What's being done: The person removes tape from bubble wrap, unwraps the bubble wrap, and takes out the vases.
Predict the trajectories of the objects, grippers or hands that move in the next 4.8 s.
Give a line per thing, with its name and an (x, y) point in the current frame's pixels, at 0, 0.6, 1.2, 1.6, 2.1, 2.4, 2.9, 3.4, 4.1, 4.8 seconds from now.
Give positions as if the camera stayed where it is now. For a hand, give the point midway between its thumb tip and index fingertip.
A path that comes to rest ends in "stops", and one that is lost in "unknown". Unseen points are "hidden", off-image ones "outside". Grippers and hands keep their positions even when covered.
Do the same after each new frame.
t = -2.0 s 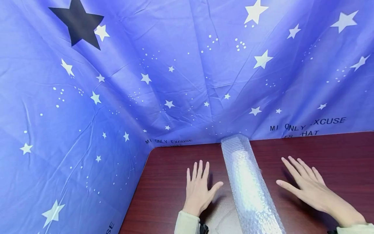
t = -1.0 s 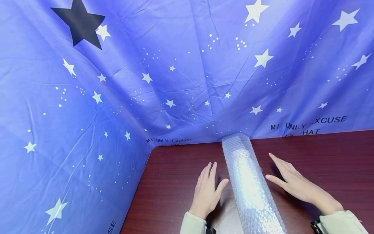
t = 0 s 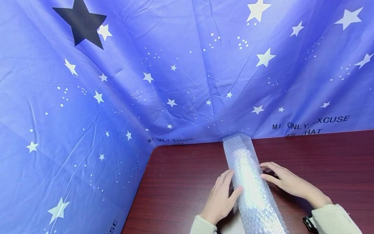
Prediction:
clear tape strip: hidden hidden hidden hidden (263, 171) (263, 169) (260, 166) (254, 162) (247, 160) (242, 162)
right hand: (266, 171) (267, 173) (271, 172) (269, 172) (271, 172) (271, 169) (269, 168) (263, 164) (255, 161) (252, 164)

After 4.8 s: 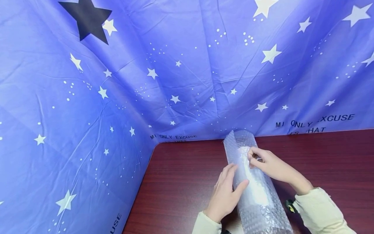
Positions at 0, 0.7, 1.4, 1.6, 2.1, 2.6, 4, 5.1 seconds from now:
bubble wrap sheet: (254, 183) (253, 183) (251, 184) (250, 184) (249, 184) (246, 185) (242, 184) (241, 186)
clear tape strip: (246, 159) (237, 161) (228, 162) (226, 163) (221, 164) (216, 167) (206, 170) hidden
left hand: (248, 172) (239, 171) (228, 171) (226, 170) (221, 170) (215, 171) (206, 172) (203, 172)
right hand: (255, 161) (250, 162) (246, 164) (245, 167) (245, 175) (243, 180) (244, 191) (250, 222)

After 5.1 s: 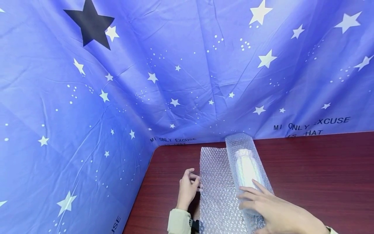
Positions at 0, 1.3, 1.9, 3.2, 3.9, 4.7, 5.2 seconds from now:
bubble wrap sheet: (240, 187) (241, 188) (242, 188) (244, 188) (245, 188) (247, 188) (250, 189)
right hand: (248, 223) (255, 217) (262, 212) (284, 191) (277, 202) (285, 211) (286, 208)

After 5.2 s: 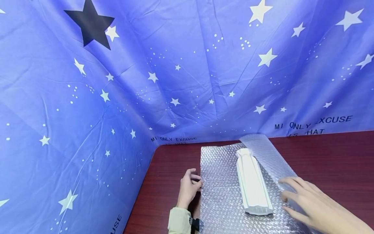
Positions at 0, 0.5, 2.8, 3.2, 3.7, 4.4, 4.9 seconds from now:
bubble wrap sheet: (250, 188) (253, 187) (270, 184) stops
left hand: (204, 176) (204, 177) (200, 176) (191, 172) (196, 165) (213, 165) (222, 165)
right hand: (286, 208) (298, 197) (349, 182) (344, 174) (318, 171) (293, 171) (280, 170)

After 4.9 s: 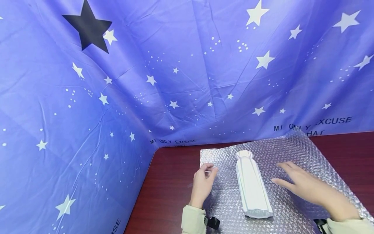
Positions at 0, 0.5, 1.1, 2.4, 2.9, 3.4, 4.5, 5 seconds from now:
white ribbed vase: (252, 184) (252, 184) (252, 184) (254, 184) (254, 180) (251, 174) (248, 162) (248, 162)
left hand: (221, 167) (233, 171) (244, 176) (248, 176) (247, 173) (246, 168) (248, 166) (247, 165)
right hand: (279, 172) (269, 172) (262, 172) (261, 173) (261, 169) (260, 163) stops

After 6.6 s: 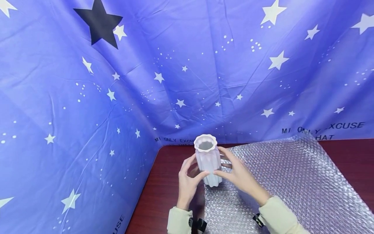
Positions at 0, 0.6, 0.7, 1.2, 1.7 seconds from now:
white ribbed vase: (209, 161) (196, 159) (193, 159) (188, 158) hidden
left hand: (208, 163) (194, 162) (192, 162) (187, 160) unknown
right hand: (220, 160) (205, 159) (204, 159) (198, 158) unknown

